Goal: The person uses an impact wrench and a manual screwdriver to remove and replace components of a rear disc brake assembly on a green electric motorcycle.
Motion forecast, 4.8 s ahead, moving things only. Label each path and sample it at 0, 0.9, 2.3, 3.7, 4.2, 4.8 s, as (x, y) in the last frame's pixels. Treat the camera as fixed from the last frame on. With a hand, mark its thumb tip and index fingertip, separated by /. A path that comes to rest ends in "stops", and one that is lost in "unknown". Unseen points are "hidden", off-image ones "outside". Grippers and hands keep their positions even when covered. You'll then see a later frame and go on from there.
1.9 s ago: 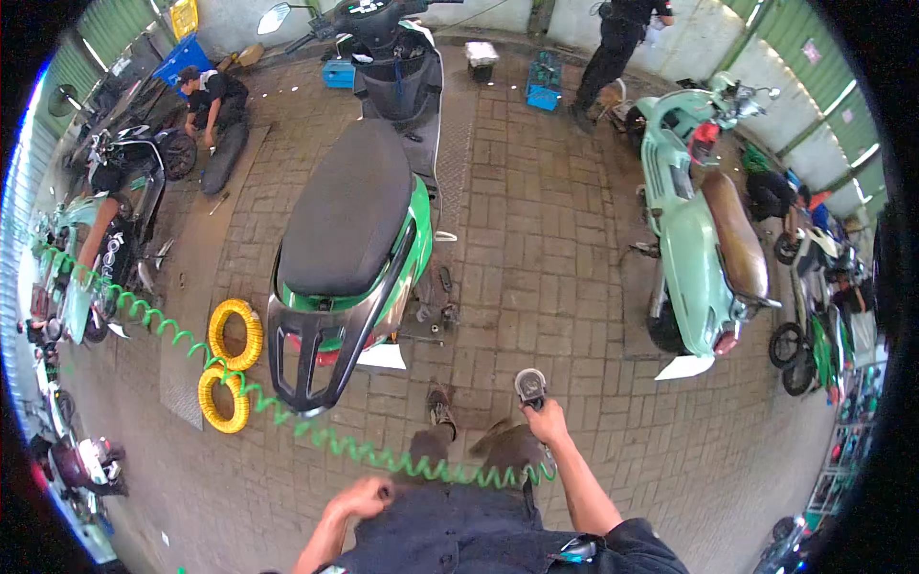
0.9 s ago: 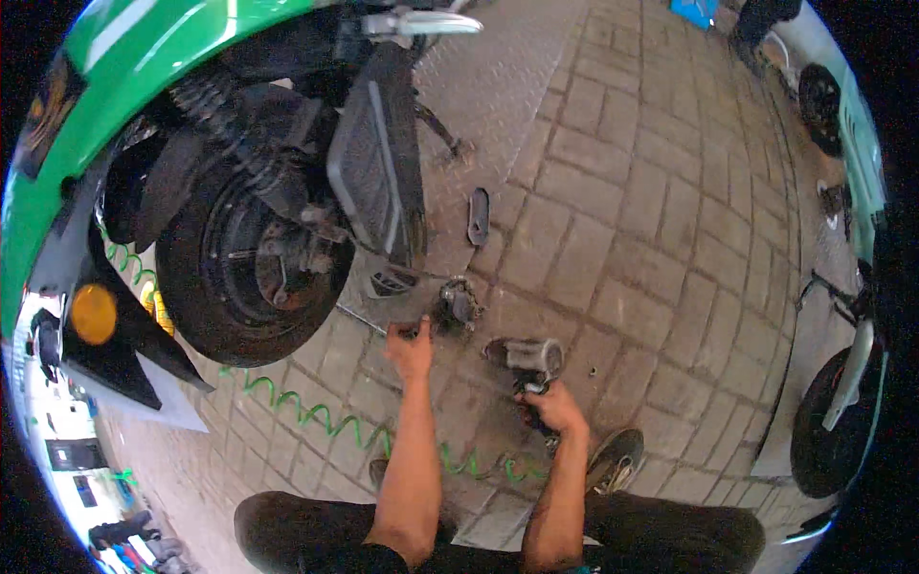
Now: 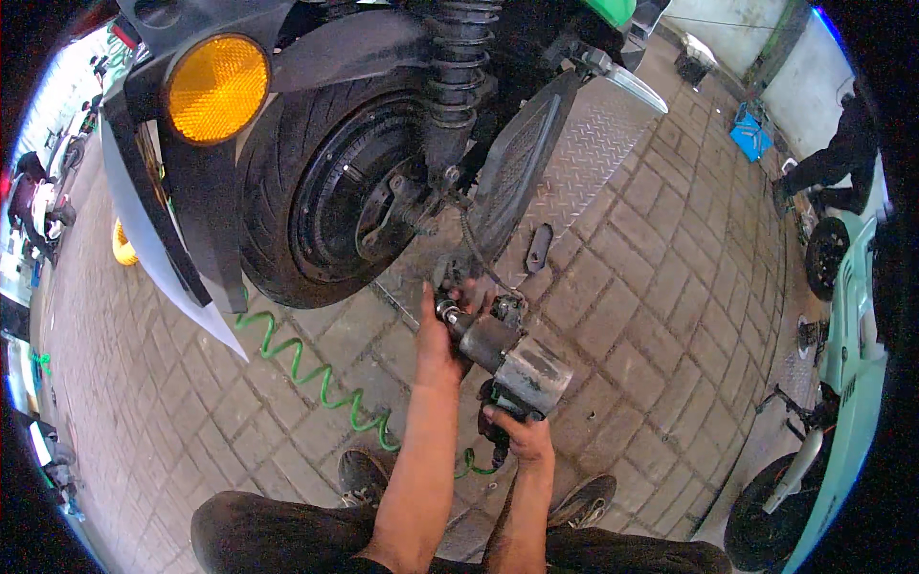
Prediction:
pneumatic impact wrench: (514, 367) (533, 371) (520, 368) (388, 385) (415, 391) (423, 387)
green coiled air hose: (330, 385) (344, 388) (329, 375) (306, 375) (322, 394) (318, 395)
chrome socket: (448, 311) (459, 306) (431, 314) (348, 339) (374, 348) (377, 349)
left hand: (428, 284)/(454, 287) (433, 272)/(461, 274) (419, 293)/(447, 294) (344, 328)/(363, 331) (386, 337)/(400, 348) (392, 340)/(394, 347)
right hand: (485, 414)/(496, 390) (494, 416)/(499, 396) (484, 421)/(488, 400) (452, 213)/(465, 214) (452, 204)/(460, 204) (452, 206)/(457, 207)

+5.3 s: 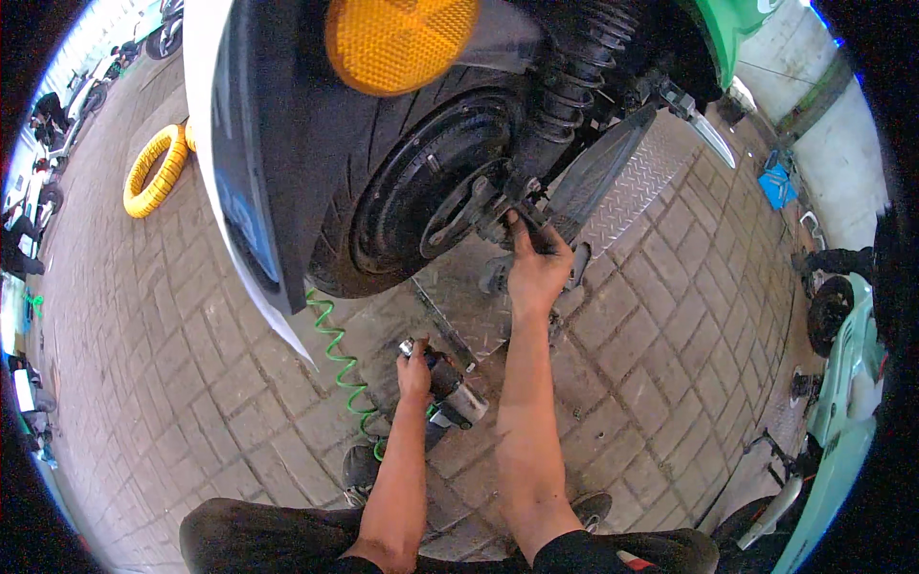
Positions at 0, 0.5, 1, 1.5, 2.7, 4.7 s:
pneumatic impact wrench: (452, 392) (456, 393) (454, 392) (458, 392) (461, 372) (461, 372)
left hand: (424, 338)/(421, 345) (429, 347)/(425, 346) (419, 341)/(422, 351) (425, 342)/(426, 350) (382, 309)/(356, 315) (218, 281)/(218, 280)
right hand: (516, 222)/(524, 217) (520, 219)/(527, 216) (515, 216)/(525, 221) (518, 219)/(531, 218) (639, 207)/(634, 209) unknown

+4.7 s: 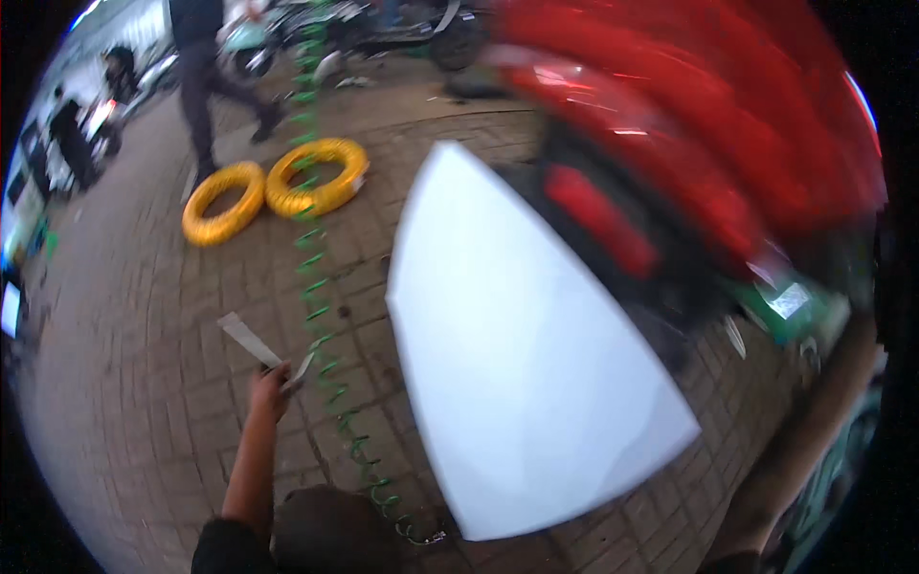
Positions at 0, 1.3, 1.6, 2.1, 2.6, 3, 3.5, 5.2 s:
T-handle socket wrench: (267, 359) (591, 455) (593, 436) (595, 428) stops
left hand: (269, 368)/(265, 364) (572, 427)/(571, 430) (579, 403)/(579, 405) (595, 418)/(594, 422) (617, 438)/(615, 442) (610, 437)/(610, 441) (608, 433)/(611, 429) (586, 403)/(596, 405)
right hand: (825, 242)/(858, 223) (608, 473)/(594, 474) (615, 459)/(602, 459) (621, 460)/(633, 438) (632, 480)/(628, 458) (615, 491)/(616, 473) (626, 502)/(621, 474) (633, 510)/(632, 500)

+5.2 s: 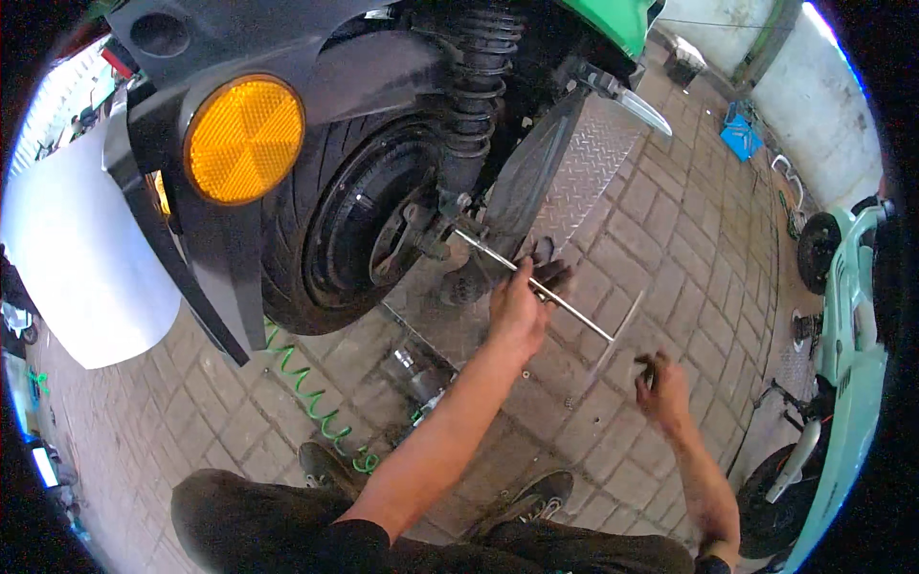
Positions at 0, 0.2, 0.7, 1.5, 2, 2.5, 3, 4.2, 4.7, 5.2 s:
pneumatic impact wrench: (427, 382) (427, 382) (427, 382) (427, 382) (427, 382) (427, 382) (427, 405) (609, 326) (533, 320) (530, 311)
green coiled air hose: (313, 402) (313, 402) (313, 402) (313, 402) (313, 402) (313, 402) (313, 402) (405, 430) (356, 370) (346, 367)
T-handle socket wrench: (543, 290) (529, 297) (524, 320) (525, 412) (417, 405) (239, 428) (248, 444) hidden (270, 446) (270, 446)
chrome socket: (404, 357) (404, 357) (404, 357) (404, 357) (404, 357) (404, 357) (398, 359) (487, 268) (438, 264) (436, 260)
left hand: (524, 259)/(541, 259) (509, 265)/(519, 263) (487, 288)/(488, 272) (550, 399)/(543, 396) (449, 395)/(440, 381) (250, 432)/(251, 426) (293, 402)/(281, 383) (498, 304)/(496, 326) (439, 259)/(454, 268) (449, 262)/(453, 259)
right hand: (637, 387)/(634, 374) (609, 325)/(609, 304) (464, 247)/(473, 235) (554, 276)/(558, 280) (551, 288)/(558, 284) (516, 370)/(516, 360) (411, 428)/(418, 427) (530, 371)/(532, 361) (476, 361)/(479, 340) (469, 344)/(474, 349)

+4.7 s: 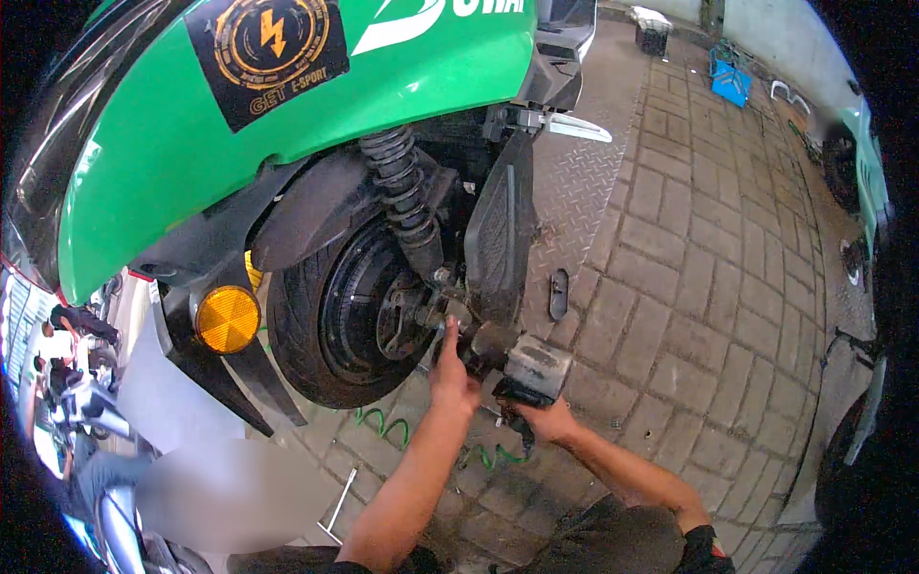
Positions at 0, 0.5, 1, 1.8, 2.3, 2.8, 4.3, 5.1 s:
pneumatic impact wrench: (524, 364) (515, 359) (515, 361) (518, 362) (523, 366) (541, 408) (575, 465) (575, 465)
green coiled air hose: (395, 430) (386, 429) (385, 431) (382, 432) (378, 438) (375, 451) (415, 406) (415, 406)
chrome socket: (447, 327) (440, 326) (437, 325) (439, 326) (448, 328) (480, 387) (612, 414) (612, 414)
steel axle nut: hidden hidden hidden hidden hidden hidden (587, 424) (597, 349)
left hand: (448, 322)/(470, 325) (451, 325)/(462, 319) (452, 331)/(453, 322) (455, 332)/(452, 321) (443, 329)/(451, 323) (468, 362)/(479, 361) (585, 414)/(573, 408) (429, 338)/(447, 337)
right hand: (502, 405)/(506, 384) (492, 392)/(501, 394) (487, 389)/(500, 399) (490, 387)/(493, 394) (499, 387)/(499, 398) (523, 437)/(527, 448) (582, 438)/(589, 427) (597, 361)/(599, 339)

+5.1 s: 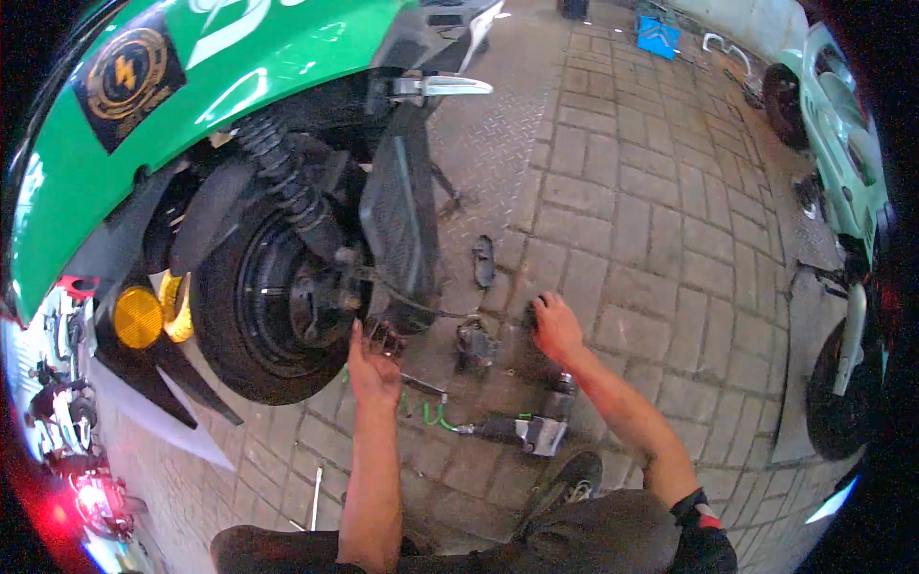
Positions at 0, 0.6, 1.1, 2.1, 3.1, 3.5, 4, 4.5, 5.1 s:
left hand: (355, 323)/(374, 320) (344, 315)/(355, 305) (343, 314)/(361, 302) (353, 324)/(365, 315) (353, 328)/(359, 320) (356, 327)/(360, 317) (358, 328)/(360, 316) (378, 332)/(375, 322) (366, 337)/(361, 323)
right hand: (538, 324)/(536, 301) (522, 378)/(520, 352) (508, 385)/(505, 363) (416, 346)/(409, 309) (381, 322)/(385, 297) (381, 315)/(389, 287) (369, 311)/(377, 294) (370, 295)/(378, 289) (370, 288)/(376, 283)

